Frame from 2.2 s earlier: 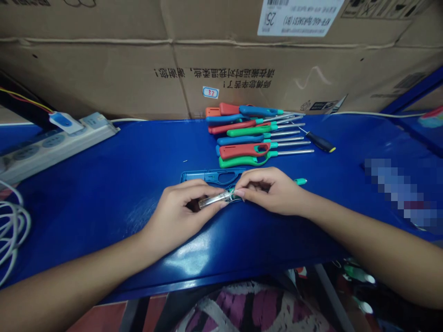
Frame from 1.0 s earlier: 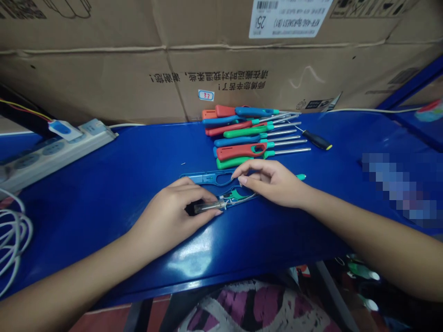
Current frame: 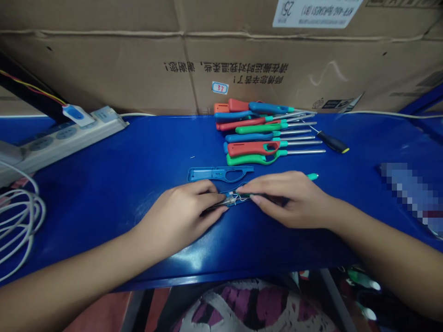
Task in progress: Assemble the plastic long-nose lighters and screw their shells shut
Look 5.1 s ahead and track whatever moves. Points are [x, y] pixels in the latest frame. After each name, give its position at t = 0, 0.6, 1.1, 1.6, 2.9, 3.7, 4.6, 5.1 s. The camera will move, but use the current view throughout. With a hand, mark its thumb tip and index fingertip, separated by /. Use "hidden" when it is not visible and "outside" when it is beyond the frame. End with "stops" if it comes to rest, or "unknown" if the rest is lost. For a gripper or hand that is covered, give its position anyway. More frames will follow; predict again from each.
left hand: [224, 208]/[228, 204] [223, 204]/[229, 203] [225, 204]/[227, 202] [228, 210]/[243, 200] [220, 209]/[248, 203] [228, 209]/[239, 202] [228, 209]/[229, 205] [228, 210]/[228, 204]
right hand: [254, 198]/[238, 195] [257, 217]/[236, 208] [255, 206]/[234, 198] [259, 197]/[258, 200] [257, 200]/[254, 200] [248, 200]/[254, 197] [263, 197]/[260, 203] [263, 197]/[259, 202]

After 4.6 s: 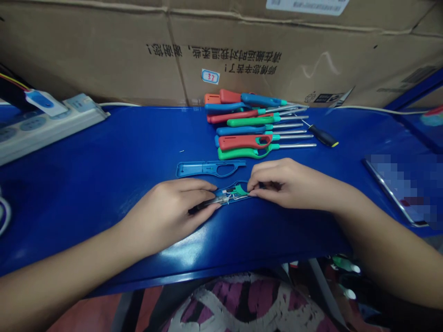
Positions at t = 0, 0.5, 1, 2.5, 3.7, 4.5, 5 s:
blue long-nose lighter body: [237, 193] [238, 192] [237, 189] [240, 192] [234, 193] [232, 188] [235, 184]
blue lighter shell half: [210, 169] [210, 169] [210, 168] [232, 179] [226, 187] [226, 186] [226, 181]
left hand: [218, 205]/[220, 200] [219, 206]/[219, 199] [218, 202]/[221, 193] [208, 195]/[216, 178] [212, 201]/[218, 187] [219, 196]/[220, 189] [219, 196]/[221, 170]
right hand: [254, 192]/[252, 198] [255, 192]/[251, 197] [252, 176]/[237, 174] [250, 189]/[244, 170] [243, 201]/[236, 185] [241, 195]/[236, 185] [247, 179]/[255, 180]

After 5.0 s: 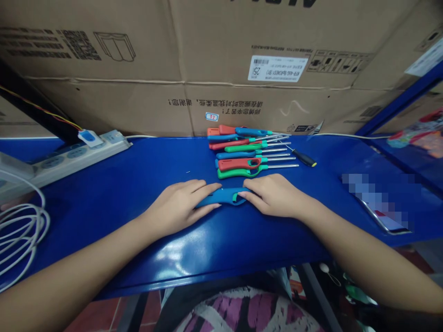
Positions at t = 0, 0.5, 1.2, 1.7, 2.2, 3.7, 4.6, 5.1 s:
blue long-nose lighter body: [232, 197] [230, 201] [225, 182] [226, 189] [227, 193] [241, 195] [242, 202] [236, 203]
blue lighter shell half: [225, 196] [222, 201] [219, 184] [219, 190] [220, 194] [230, 196] [234, 202] [228, 203]
black and yellow screwdriver: [302, 157] [302, 157] [302, 157] [302, 157] [302, 157] [306, 142] [236, 151] [205, 156]
left hand: [219, 207]/[220, 187] [220, 208]/[221, 200] [209, 196]/[206, 189] [210, 198]/[211, 186] [212, 200]/[215, 190] [217, 204]/[219, 190] [217, 213]/[226, 200] [217, 216]/[227, 202]
right hand: [241, 193]/[248, 195] [236, 204]/[228, 196] [255, 180]/[250, 166] [246, 188]/[245, 185] [241, 194]/[241, 191] [295, 145]/[295, 143] [241, 150]/[239, 145] [215, 153]/[215, 151]

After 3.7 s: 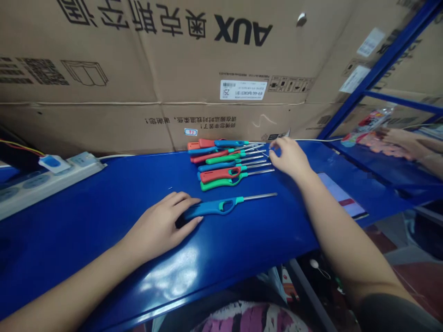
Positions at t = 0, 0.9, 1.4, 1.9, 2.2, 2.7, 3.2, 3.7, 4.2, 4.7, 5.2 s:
blue long-nose lighter body: [223, 206] [224, 212] [219, 214] [228, 209] [228, 209] [228, 209] [228, 209] [228, 209] [216, 212] [221, 211] [220, 211]
black and yellow screwdriver: [276, 150] [211, 167] [183, 174] [223, 172] [223, 174] [222, 178] [223, 180] [209, 192] [212, 188] stops
tiny silver screw: [170, 188] [170, 188] [173, 183] [199, 201] [202, 207] [202, 213] [205, 220] [213, 237] [205, 227] [204, 216] [205, 214]
left hand: [201, 218]/[203, 203] [202, 227]/[210, 212] [202, 230]/[211, 214] [203, 217]/[200, 196] [202, 215]/[202, 206] [201, 215]/[202, 216] [205, 222]/[208, 223] [214, 239]/[217, 242] [214, 241]/[214, 214] [206, 227]/[211, 209] [207, 228]/[211, 210]
right hand: [268, 153]/[268, 151] [216, 165]/[215, 160] [193, 169]/[194, 166] [232, 149]/[231, 160] [234, 148]/[231, 162] [228, 154]/[230, 165] [228, 159]/[231, 166] [216, 199]/[211, 169] [213, 200]/[215, 162] [213, 192]/[219, 159] [210, 197]/[214, 161]

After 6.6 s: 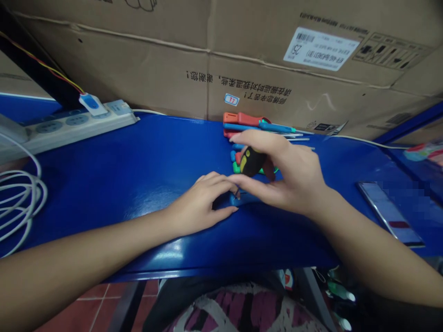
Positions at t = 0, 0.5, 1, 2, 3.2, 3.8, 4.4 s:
blue long-nose lighter body: [247, 197] [262, 194] stops
blue lighter shell half: [245, 197] [255, 194] stops
black and yellow screwdriver: [251, 165] [251, 156] [253, 167] [253, 161] [253, 162] [255, 162] [256, 170]
right hand: [237, 177]/[228, 140] [253, 153]/[236, 121] [256, 157]/[243, 142] [261, 159]/[243, 130] [263, 163]/[244, 134] [264, 164]/[244, 134] [259, 174]/[241, 145]

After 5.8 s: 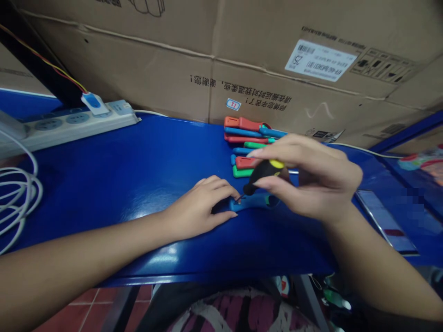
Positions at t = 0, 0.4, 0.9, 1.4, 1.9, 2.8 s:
blue long-nose lighter body: [260, 201] [262, 200] [261, 200] [262, 199] [248, 204] [246, 201]
blue lighter shell half: [255, 201] [255, 200] [254, 200] [255, 199] [244, 204] [242, 201]
right hand: [259, 180]/[253, 159] [257, 179]/[255, 152] [266, 176]/[249, 153] [265, 173]/[245, 142] [253, 188]/[246, 157] [272, 180]/[259, 176]

